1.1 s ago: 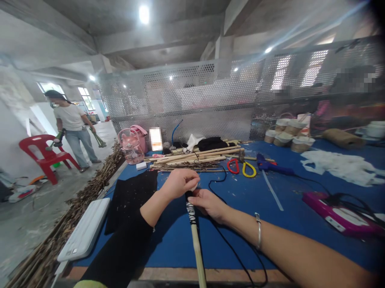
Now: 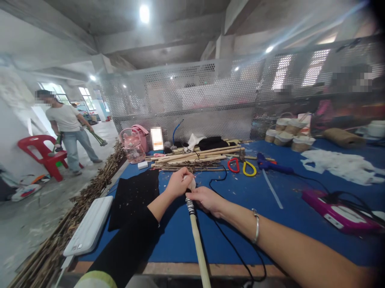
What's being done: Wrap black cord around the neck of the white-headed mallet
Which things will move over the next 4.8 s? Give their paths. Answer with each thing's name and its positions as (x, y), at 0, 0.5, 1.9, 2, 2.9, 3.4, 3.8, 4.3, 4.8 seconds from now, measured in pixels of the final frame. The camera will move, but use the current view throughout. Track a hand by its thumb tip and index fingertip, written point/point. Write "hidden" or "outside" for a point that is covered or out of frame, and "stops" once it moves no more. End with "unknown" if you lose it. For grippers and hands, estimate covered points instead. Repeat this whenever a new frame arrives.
white-headed wooden mallet: (194, 224) (196, 211) (191, 205) (189, 205) (185, 203) (185, 210) (182, 204) (185, 203) (188, 209)
long black cord: (229, 240) (229, 232) (227, 226) (226, 226) (226, 229) (225, 231) (226, 228) (225, 227) (224, 231)
left hand: (190, 176)/(192, 178) (193, 173)/(190, 171) (198, 181)/(199, 184) (201, 184)/(193, 178) (199, 183)/(193, 177) (201, 190)/(194, 182) (196, 179)/(191, 180) (197, 178)/(194, 180) (199, 181)/(196, 183)
right hand: (184, 194)/(195, 199) (197, 178)/(203, 183) (201, 174)/(206, 181) (198, 176)/(204, 182) (198, 176)/(202, 181) (194, 181)/(197, 186) (200, 178)/(203, 184) (199, 177)/(202, 182) (196, 178)/(201, 185)

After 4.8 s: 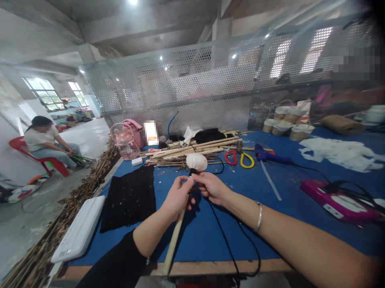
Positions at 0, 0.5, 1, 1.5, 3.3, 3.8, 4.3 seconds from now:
white-headed wooden mallet: (183, 207) (177, 201) (178, 199) (179, 200) hidden hidden (158, 199)
long black cord: (221, 229) (224, 224) (224, 222) (224, 223) hidden hidden (205, 219)
left hand: (194, 177)/(192, 179) (189, 174)/(182, 173) (190, 174)/(186, 173) (189, 174)/(186, 173) unknown
right hand: (191, 174)/(197, 181) (195, 174)/(198, 180) (198, 169)/(201, 175) (196, 171)/(198, 176) unknown

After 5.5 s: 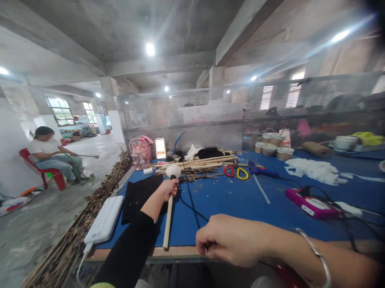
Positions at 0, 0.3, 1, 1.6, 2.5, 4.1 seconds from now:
long black cord: (196, 216) (218, 228) (191, 197) (199, 201) (204, 205) (212, 195)
small black fabric wad: hidden hidden (181, 159) (180, 170) (193, 167) hidden
right hand: (214, 249)/(205, 258) (217, 193)/(219, 193) (180, 160)/(181, 159) (182, 171)/(186, 172) (192, 173)/(189, 167) unknown

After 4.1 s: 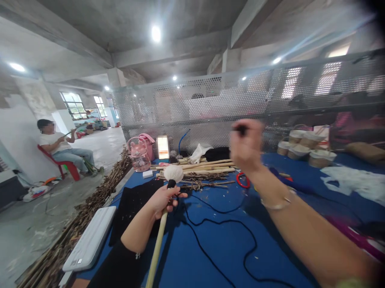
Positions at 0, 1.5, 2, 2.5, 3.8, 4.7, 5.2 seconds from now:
white-headed wooden mallet: (164, 216) (176, 238) (167, 220) hidden (199, 230) (190, 225) (190, 225)
long black cord: (220, 222) outside (275, 273) outside (263, 227) (261, 260) (265, 266)
left hand: (181, 188)/(176, 190) (206, 206)/(202, 205) (186, 192)/(187, 189) unknown

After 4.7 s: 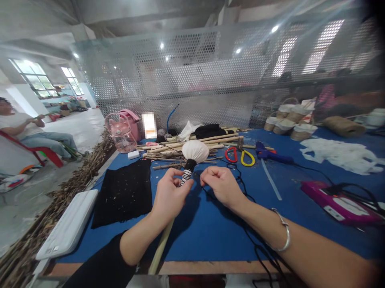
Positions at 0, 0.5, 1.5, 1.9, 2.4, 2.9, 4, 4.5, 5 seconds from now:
white-headed wooden mallet: (177, 202) (177, 201) (184, 219) (186, 241) (186, 252) stops
long black cord: (247, 228) (251, 233) (266, 259) outside (277, 287) outside (271, 283) outside outside
left hand: (193, 179)/(185, 177) (193, 179)/(185, 177) (193, 188)/(190, 185) (196, 209)/(185, 197) (185, 213)/(188, 208) (189, 213)/(189, 207) (188, 205)/(182, 203) stops
right hand: (204, 177)/(209, 186) (207, 176)/(212, 186) (196, 178)/(210, 185) (190, 195)/(205, 201) (190, 199)/(197, 209) (191, 205)/(188, 205) (189, 199)/(190, 199) (191, 206)/(189, 204) (192, 200)/(192, 198)

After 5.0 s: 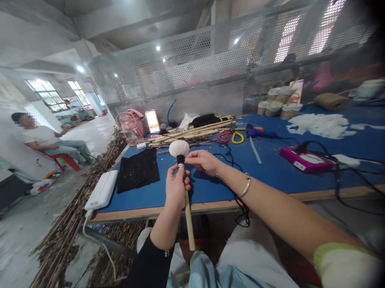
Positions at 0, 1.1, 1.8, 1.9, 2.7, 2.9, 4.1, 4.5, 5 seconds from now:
left hand: (184, 165)/(180, 166) (183, 165)/(180, 166) (181, 165)/(180, 167) (181, 166)/(180, 167) (183, 165)/(182, 167) (182, 166)/(184, 169) (184, 166)/(182, 169) (186, 165)/(190, 170) (190, 169)/(184, 167)

